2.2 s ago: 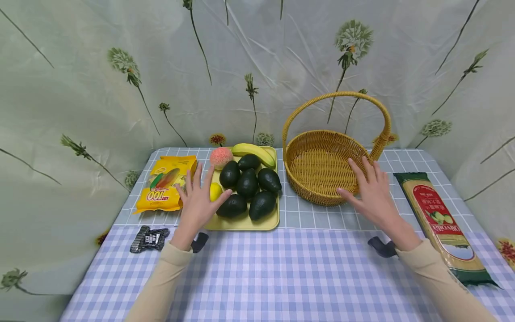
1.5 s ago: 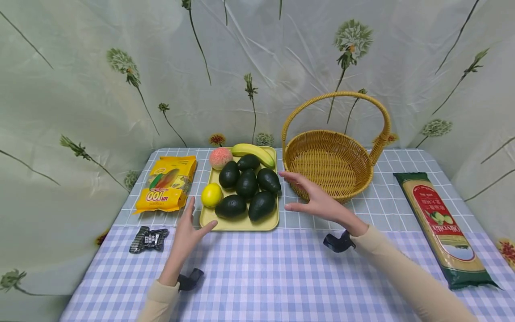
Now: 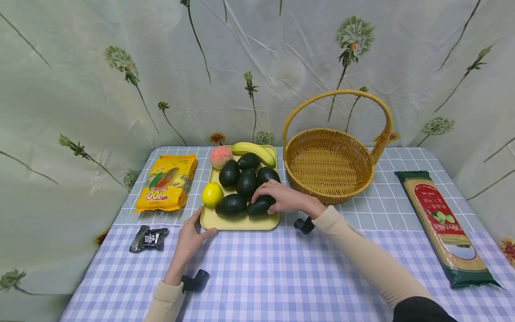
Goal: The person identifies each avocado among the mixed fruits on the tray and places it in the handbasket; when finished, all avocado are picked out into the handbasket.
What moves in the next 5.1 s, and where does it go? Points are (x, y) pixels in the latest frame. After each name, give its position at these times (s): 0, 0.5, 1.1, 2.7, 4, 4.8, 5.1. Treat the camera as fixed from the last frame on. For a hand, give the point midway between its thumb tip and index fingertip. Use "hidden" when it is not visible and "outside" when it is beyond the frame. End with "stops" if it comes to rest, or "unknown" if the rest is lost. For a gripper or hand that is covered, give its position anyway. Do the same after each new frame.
dark green avocado: (262, 206) (273, 187) (312, 151) (301, 160) stops
dark green avocado: (269, 177) (269, 177) (269, 177) (269, 177) (268, 179) (275, 174) (301, 164)
right hand: (259, 209) (270, 187) (307, 145) (302, 150) (259, 182) (270, 173) (297, 160)

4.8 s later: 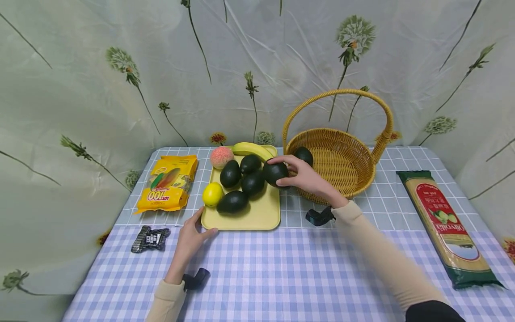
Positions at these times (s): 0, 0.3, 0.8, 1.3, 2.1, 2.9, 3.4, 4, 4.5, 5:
dark green avocado: (276, 174) (302, 164) (327, 146) (324, 148) (321, 153) stops
dark green avocado: (233, 202) (233, 202) (233, 202) (233, 202) (233, 202) (233, 202) (233, 202) (229, 202) (232, 199) (269, 177)
right hand: (271, 173) (298, 159) (324, 140) (320, 143) (321, 145) (292, 158) (237, 192) (224, 206) (228, 203) (264, 174)

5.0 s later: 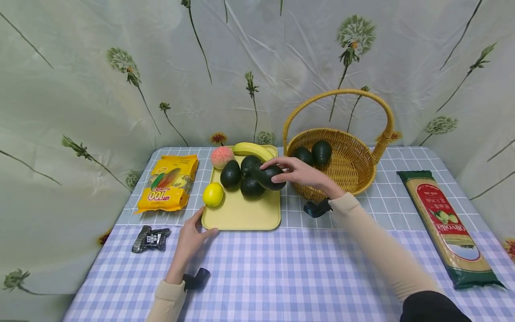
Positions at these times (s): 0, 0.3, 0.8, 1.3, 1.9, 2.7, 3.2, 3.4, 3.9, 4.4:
dark green avocado: (270, 177) (305, 163) (337, 146) (343, 147) (340, 155) stops
right hand: (265, 174) (302, 160) (335, 141) (340, 140) (338, 148) (335, 144) (288, 165) (271, 176) (253, 185) (247, 184)

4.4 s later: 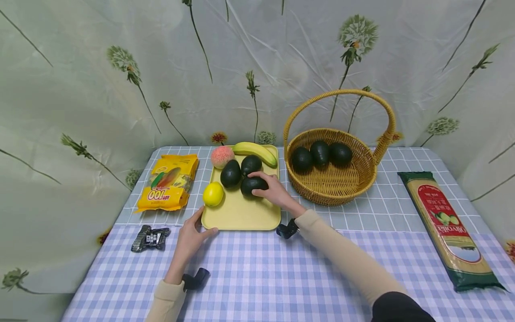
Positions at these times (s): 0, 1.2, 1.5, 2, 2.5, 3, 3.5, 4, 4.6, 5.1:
dark green avocado: (254, 186) (309, 166) (315, 171) (313, 179) (311, 178) (312, 179) stops
right hand: (247, 184) (309, 159) (314, 162) (308, 171) (305, 175) (311, 177) (314, 175) (296, 165) (251, 162) (243, 162)

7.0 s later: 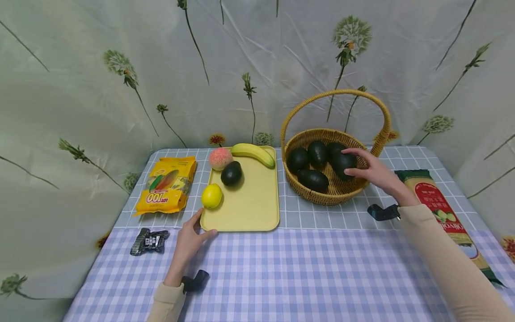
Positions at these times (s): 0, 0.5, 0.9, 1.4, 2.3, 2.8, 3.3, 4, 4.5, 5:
dark green avocado: (344, 165) (334, 173) stops
dark green avocado: (232, 174) (232, 174) (232, 174) (232, 174) (232, 174) (231, 175) (232, 174) (273, 169) (348, 164) (353, 170)
right hand: (342, 161) (330, 170) (334, 167) (319, 160) (239, 165) (225, 168) (225, 169) (271, 165) (347, 158) (350, 165)

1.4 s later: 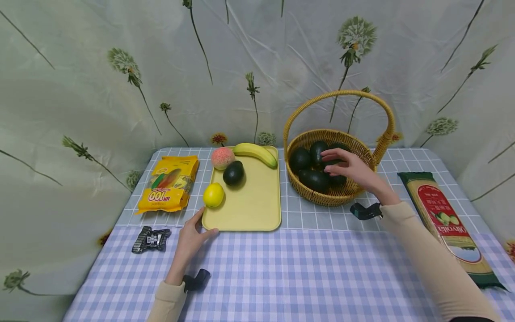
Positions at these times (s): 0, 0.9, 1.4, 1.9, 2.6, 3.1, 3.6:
dark green avocado: (233, 173) (233, 173) (233, 174) (234, 173) (276, 169) (351, 165) (356, 171)
right hand: (322, 161) (242, 165) (227, 167) (228, 168) (273, 166) (350, 159) (353, 166)

